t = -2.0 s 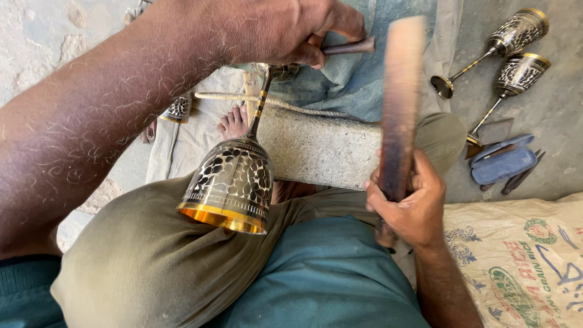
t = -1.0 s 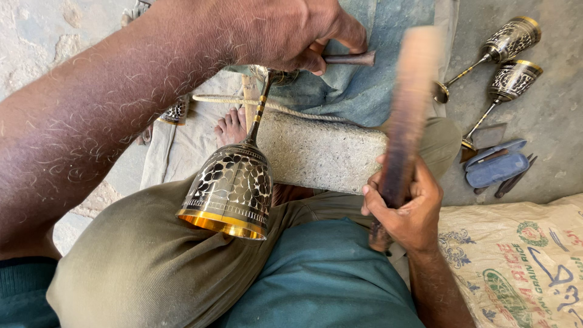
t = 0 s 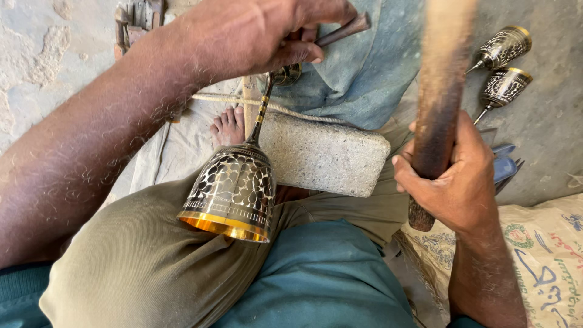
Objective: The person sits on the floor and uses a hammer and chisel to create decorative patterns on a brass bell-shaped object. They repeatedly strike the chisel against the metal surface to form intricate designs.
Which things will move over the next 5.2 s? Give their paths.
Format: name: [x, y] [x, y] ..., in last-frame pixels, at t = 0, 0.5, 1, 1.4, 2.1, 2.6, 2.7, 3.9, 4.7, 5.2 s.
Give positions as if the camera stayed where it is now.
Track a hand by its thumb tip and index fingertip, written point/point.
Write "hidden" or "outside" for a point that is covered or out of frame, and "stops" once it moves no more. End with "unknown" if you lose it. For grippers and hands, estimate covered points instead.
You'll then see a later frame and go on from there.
wooden mallet stick: [441, 105] [408, 106] [437, 103] [407, 121] [488, 91] [431, 86] [453, 86] [418, 104] [453, 33] [469, 38]
metal chisel: [335, 36] [334, 38] [333, 43] [334, 43] [324, 20] [323, 29] [324, 28] [326, 34] [311, 11] [319, 15]
left hand: [320, 60]/[346, 18] [322, 66]/[346, 24] [321, 68]/[354, 28] [319, 64]/[353, 28] [308, 51]/[326, 5] [315, 56]/[338, 4] [313, 59]/[340, 6] [309, 60]/[346, 19] [304, 44]/[291, 25] [308, 47]/[293, 31]
right hand: [399, 156]/[422, 121] [388, 168]/[406, 142] [384, 170]/[403, 143] [387, 175]/[403, 146] [420, 139]/[442, 111] [412, 140]/[427, 103] [408, 150]/[421, 117] [396, 165]/[408, 135] [450, 105]/[456, 30] [434, 89]/outside

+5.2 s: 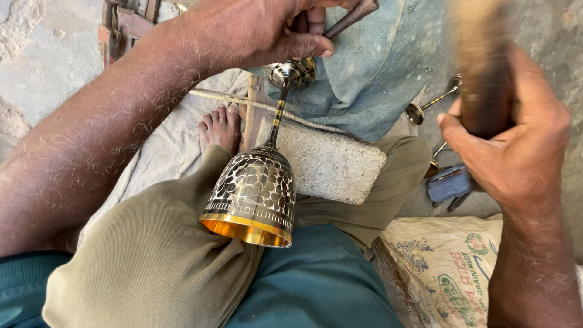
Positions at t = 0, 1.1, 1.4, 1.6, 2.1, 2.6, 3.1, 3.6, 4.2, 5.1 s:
wooden mallet stick: [483, 68] [446, 76] [523, 117] [493, 122] [485, 40] [479, 47] [481, 56] [467, 54] [431, 46] [508, 27]
metal chisel: [343, 24] [345, 30] [336, 20] [323, 15] [326, 9] [326, 15] [330, 18] [332, 18] [299, 12] [308, 12]
left hand: [328, 52]/[313, 34] [326, 55]/[349, 15] [323, 51]/[311, 36] [317, 45]/[295, 30] [319, 39]/[299, 23] [319, 43]/[303, 29] [320, 47]/[306, 35] [320, 46]/[309, 32] [307, 40]/[287, 26] [306, 45]/[288, 31]
right hand: [446, 108]/[490, 37] [441, 131]/[459, 71] [438, 135]/[496, 77] [406, 117]/[488, 58] [463, 72]/[486, 2] [457, 94]/[481, 13] [453, 95]/[486, 5] [457, 105]/[470, 30] [459, 103]/[460, 45] [474, 56]/outside

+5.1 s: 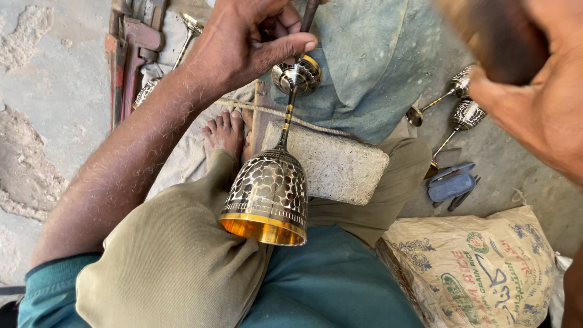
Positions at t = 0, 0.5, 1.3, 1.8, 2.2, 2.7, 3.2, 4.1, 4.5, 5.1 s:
wooden mallet stick: [496, 36] [457, 39] [449, 45] [476, 43] [491, 16] [444, 16] [474, 25] [438, 32] [436, 37] [453, 155]
metal chisel: [308, 18] [308, 20] [315, 20] [298, 21] [280, 14] [285, 15] [287, 18] [296, 21] [295, 25] [351, 74]
left hand: [307, 49]/[289, 36] [310, 50]/[292, 34] [312, 54]/[298, 38] [300, 50]/[301, 12] [288, 35]/[277, 15] [292, 42]/outside [297, 43]/outside [298, 52]/[285, 31] [292, 54]/[282, 39] [334, 97]/[376, 66]
right hand: [466, 63]/[479, 3] [460, 76]/[459, 21] [463, 94]/[456, 22] [446, 81]/[465, 4] [468, 74]/[481, 10] [467, 56]/[470, 16] [477, 64]/[480, 50] [459, 68]/[452, 20] [465, 73]/[469, 36] [406, 177]/[440, 140]

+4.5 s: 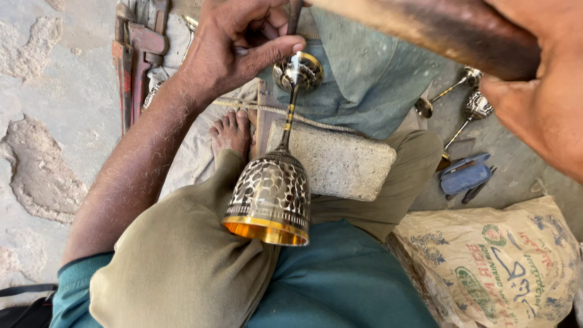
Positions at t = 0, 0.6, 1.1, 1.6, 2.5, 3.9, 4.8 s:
wooden mallet stick: [442, 27] [461, 150] [407, 169] [425, 163] [420, 164] [462, 145] [422, 122]
metal chisel: [294, 20] [353, 69] [365, 79] [359, 82] [353, 86] [345, 69] [333, 54]
left hand: [292, 50]/[282, 35] [335, 93]/[379, 59] [347, 93]/[386, 65] [350, 87]/[384, 71] [345, 95]/[376, 75] [327, 85]/[358, 58] [319, 79]/[351, 35]
right hand: [473, 64]/[477, 25] [412, 173]/[447, 135] [367, 208]/[417, 166] [380, 193]/[416, 160] [378, 207]/[382, 183] [414, 188]/[414, 164] [421, 179]/[427, 159]

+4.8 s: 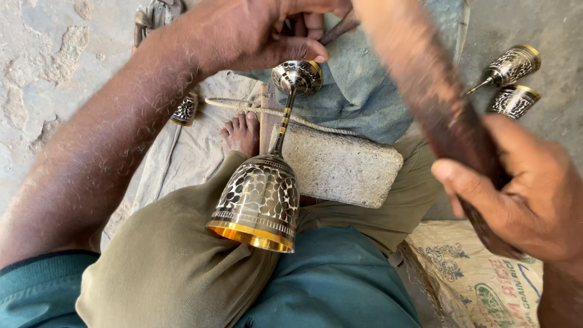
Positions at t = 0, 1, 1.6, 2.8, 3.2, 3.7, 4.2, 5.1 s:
wooden mallet stick: [442, 105] [523, 56] [511, 50] [362, 148] [328, 171] [328, 156] [353, 154] [457, 124]
metal chisel: [335, 32] [315, 11] [308, 11] [252, 152] [284, 127] [269, 28] [354, 48] [363, 58]
engraved brass goblet: [261, 185] [261, 185] [261, 185] [272, 192] [274, 191] [263, 191] stops
left hand: [322, 60]/[354, 9] [319, 40]/[296, 32] [303, 49]/[291, 33] [274, 212]/[289, 130] [293, 156]/[285, 110] [279, 61]/[285, 37] [341, 74]/[357, 39] [348, 79]/[384, 44]
right hand: [441, 169]/[449, 148] [485, 81]/[494, 85] [455, 104]/[483, 48] [319, 224]/[332, 167] [314, 196]/[300, 169] [302, 218]/[298, 166] [310, 211]/[319, 169] [400, 179]/[431, 155]

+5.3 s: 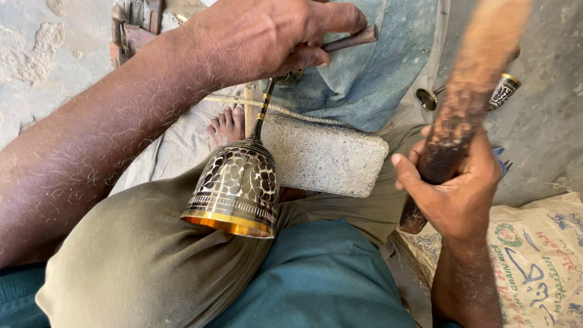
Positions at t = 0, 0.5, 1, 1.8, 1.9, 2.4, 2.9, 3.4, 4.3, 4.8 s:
wooden mallet stick: [460, 109] [408, 120] [427, 109] [426, 112] [432, 115] [486, 109] [449, 91] [428, 92] [464, 85] [423, 100]
metal chisel: [342, 43] [339, 46] [341, 52] [343, 57] [344, 56] [332, 28] [330, 26] [330, 34] [333, 38] [333, 41]
left hand: [328, 65]/[359, 26] [329, 70]/[364, 26] [331, 61]/[361, 30] [327, 69]/[360, 37] [331, 70]/[366, 37] [321, 53]/[347, 4] [314, 54]/[341, 3] [317, 57]/[345, 9] [323, 63]/[351, 20] [321, 63]/[350, 26]
right hand: [400, 152]/[432, 128] [381, 165]/[403, 141] [385, 154]/[406, 134] [382, 160]/[404, 140] [379, 166]/[400, 145] [415, 159]/[443, 137] [421, 144]/[448, 108] [409, 140]/[436, 114] [405, 141]/[432, 120] [402, 153]/[427, 131]

